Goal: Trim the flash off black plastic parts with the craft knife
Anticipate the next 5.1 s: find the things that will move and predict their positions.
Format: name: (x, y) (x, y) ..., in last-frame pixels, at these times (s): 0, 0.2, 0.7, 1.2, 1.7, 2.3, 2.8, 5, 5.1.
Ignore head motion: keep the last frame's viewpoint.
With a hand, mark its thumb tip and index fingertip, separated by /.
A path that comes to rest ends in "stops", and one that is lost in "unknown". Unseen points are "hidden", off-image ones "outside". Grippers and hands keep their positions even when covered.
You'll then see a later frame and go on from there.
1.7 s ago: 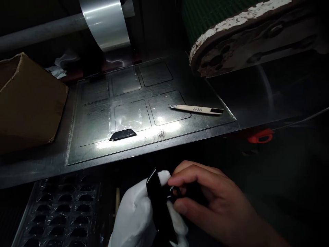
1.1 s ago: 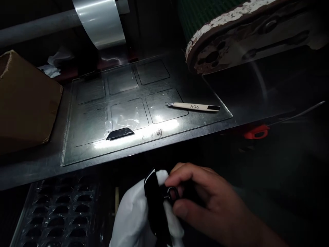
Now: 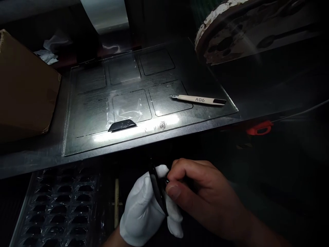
glossy black plastic part: (158, 190) (158, 190) (159, 191) (158, 184) (160, 188) (151, 183) (150, 184) hidden (133, 177)
left hand: (146, 175)/(169, 167) (148, 175)/(171, 168) (147, 176)/(168, 167) (143, 192)/(162, 213) (143, 190)/(169, 192) (139, 175)/(158, 160) (144, 186)/(159, 165) unknown
right hand: (163, 195)/(174, 195) (163, 195)/(173, 195) (162, 202)/(171, 196) (168, 189)/(160, 186) (167, 186)/(161, 188) (164, 183)/(161, 174) (162, 180)/(158, 173) (198, 94)/(190, 90) (198, 98)/(187, 94)

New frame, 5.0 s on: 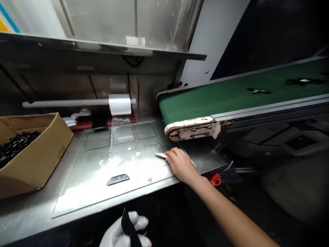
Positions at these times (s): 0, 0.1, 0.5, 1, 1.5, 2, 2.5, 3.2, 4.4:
glossy black plastic part: hidden (128, 226) (124, 232) (128, 237) (126, 235) (128, 236) (131, 240) (129, 234) (130, 231)
beige craft knife: (172, 158) (171, 155) (140, 221) (138, 229) outside (143, 211) (138, 217) (145, 213) (144, 234)
right hand: (170, 156)/(166, 153) (169, 159)/(164, 155) (143, 225)/(130, 220) (141, 232)/(135, 231) (144, 245)/(132, 240) (151, 213)/(137, 203) (145, 217)/(138, 214) (150, 214)/(144, 214) (156, 231)/(151, 234)

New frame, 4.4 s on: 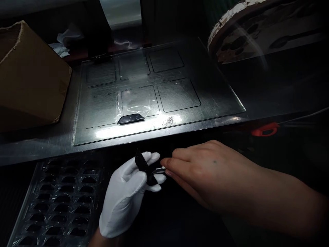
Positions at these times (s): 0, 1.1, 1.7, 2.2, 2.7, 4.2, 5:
glossy black plastic part: (145, 169) (137, 161) (150, 158) (165, 160) (159, 160) (137, 153) (124, 127)
beige craft knife: (162, 170) (162, 168) (199, 98) stops
red air blow gun: (265, 130) (265, 130) (265, 130) (284, 129) (211, 179) (269, 127) (269, 127)
left hand: (145, 167)/(149, 153) (135, 162)/(136, 148) (144, 158)/(148, 145) (159, 158)/(163, 146) (157, 155)/(158, 155) (133, 154)/(135, 142) (122, 151)/(128, 132)
right hand: (178, 172)/(171, 174) (171, 172)/(165, 171) (204, 141)/(197, 135) (269, 129)/(234, 125) (207, 180)/(205, 176) (228, 130)/(226, 133) (136, 131)/(138, 133)

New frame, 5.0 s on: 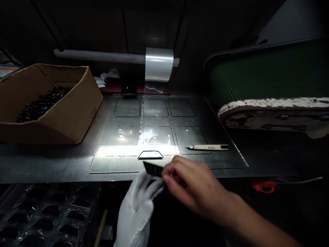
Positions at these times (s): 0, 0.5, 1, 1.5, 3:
glossy black plastic part: (155, 169) (150, 141) stops
glossy black plastic part: (151, 154) (151, 154) (151, 154) (151, 154) (124, 187)
beige craft knife: (208, 148) (208, 148) (211, 145) (152, 146) (225, 152)
right hand: (166, 176)/(165, 177) (157, 142)/(161, 144) (215, 147)/(211, 144) (159, 144)/(153, 144) (176, 202)/(167, 188)

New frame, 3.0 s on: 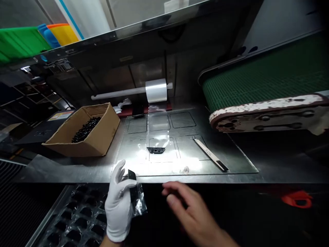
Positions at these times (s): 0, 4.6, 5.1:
right hand: (171, 197)/(165, 187) (83, 123)/(85, 126) (90, 129)/(90, 129)

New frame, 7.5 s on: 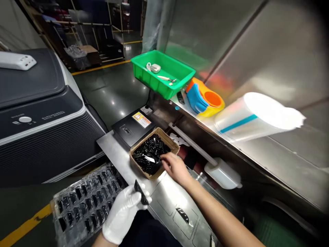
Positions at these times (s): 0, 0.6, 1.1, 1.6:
glossy black plastic part: (141, 193) (122, 143) (127, 131) (126, 131)
left hand: (141, 190)/(144, 188) (119, 142)/(120, 144) (127, 128)/(126, 130) (127, 130)/(125, 130)
right hand: (164, 163)/(160, 160) (145, 163)/(142, 161) (153, 171)/(150, 170) (160, 178)/(157, 178)

